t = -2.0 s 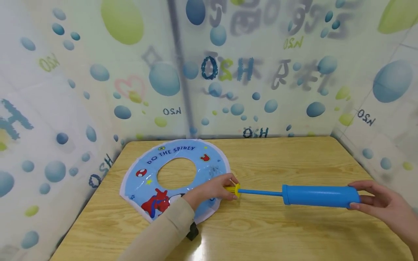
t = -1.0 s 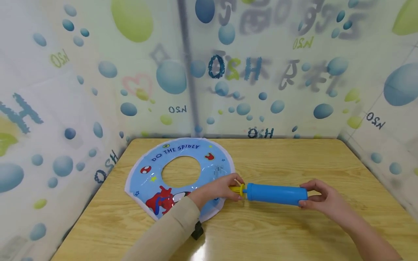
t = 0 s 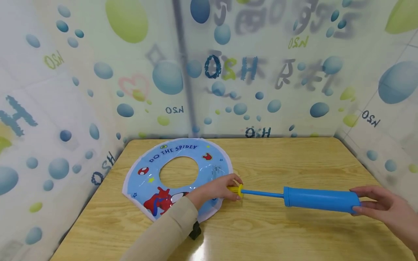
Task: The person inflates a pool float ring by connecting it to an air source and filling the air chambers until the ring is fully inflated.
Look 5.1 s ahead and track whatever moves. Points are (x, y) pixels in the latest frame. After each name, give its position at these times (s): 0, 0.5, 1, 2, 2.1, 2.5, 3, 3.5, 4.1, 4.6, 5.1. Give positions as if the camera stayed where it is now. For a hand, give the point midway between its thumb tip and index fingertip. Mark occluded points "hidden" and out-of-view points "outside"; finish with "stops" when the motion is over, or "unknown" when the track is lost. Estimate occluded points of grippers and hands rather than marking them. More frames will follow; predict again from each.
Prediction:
blue hand pump with yellow nozzle: (305, 199) (274, 191) (266, 194) (306, 200) (305, 200) (281, 195) (267, 194) (285, 198) (308, 203) (277, 196) (267, 194)

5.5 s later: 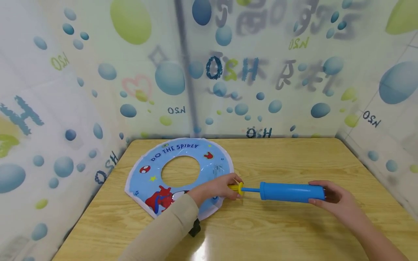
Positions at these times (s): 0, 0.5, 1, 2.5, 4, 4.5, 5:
blue hand pump with yellow nozzle: (282, 192) (305, 194) (303, 193) (296, 192) (266, 191) (290, 192) (308, 195)
right hand: (306, 190) (341, 191) (336, 190) (331, 190) (289, 189) (324, 188) (349, 191)

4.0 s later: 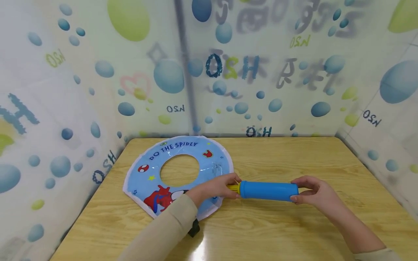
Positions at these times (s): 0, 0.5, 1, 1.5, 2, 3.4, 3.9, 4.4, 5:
blue hand pump with yellow nozzle: (266, 191) (291, 192) (308, 195) (276, 191) (256, 189) (290, 194) (267, 194) (277, 192) (307, 193)
left hand: (238, 190) (238, 191) (238, 191) (234, 189) (230, 189) (238, 192) stops
right hand: (289, 189) (324, 188) (350, 191) (305, 188) (277, 187) (325, 190) (290, 192) (306, 187) (349, 187)

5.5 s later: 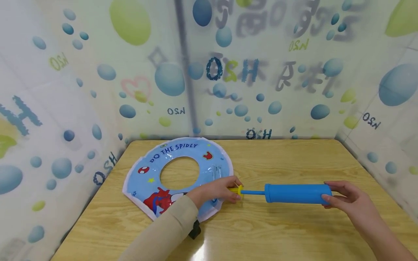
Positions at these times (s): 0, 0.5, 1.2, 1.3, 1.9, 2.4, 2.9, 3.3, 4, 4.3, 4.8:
blue hand pump with yellow nozzle: (286, 194) (267, 194) (288, 191) (292, 191) (298, 191) (270, 192) (268, 190) (287, 190) (306, 194) (305, 191) (286, 194)
right hand: (320, 189) (290, 190) (323, 185) (328, 184) (336, 184) (295, 187) (294, 186) (321, 183) (348, 186) (347, 181) (318, 189)

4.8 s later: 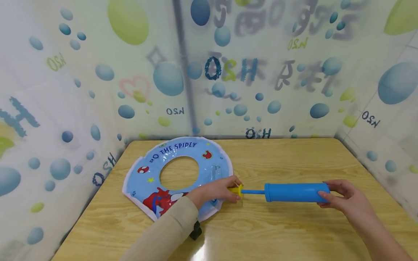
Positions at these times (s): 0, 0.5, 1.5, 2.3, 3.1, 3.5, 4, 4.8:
blue hand pump with yellow nozzle: (285, 193) (268, 192) (296, 195) (287, 193) (268, 195) (283, 194) (302, 194) (308, 199)
right hand: (317, 188) (290, 188) (332, 191) (318, 187) (290, 192) (313, 189) (339, 188) (350, 193)

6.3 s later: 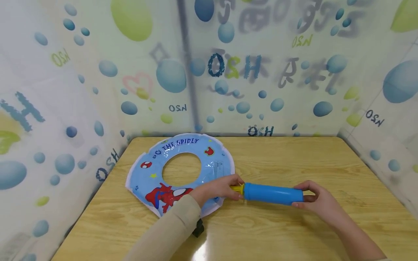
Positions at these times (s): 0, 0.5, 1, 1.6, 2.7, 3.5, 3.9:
blue hand pump with yellow nozzle: (270, 194) (289, 195) (309, 196) (287, 191) (276, 191) (305, 192) (300, 191)
right hand: (289, 195) (317, 197) (343, 194) (315, 189) (298, 189) (340, 187) (333, 187)

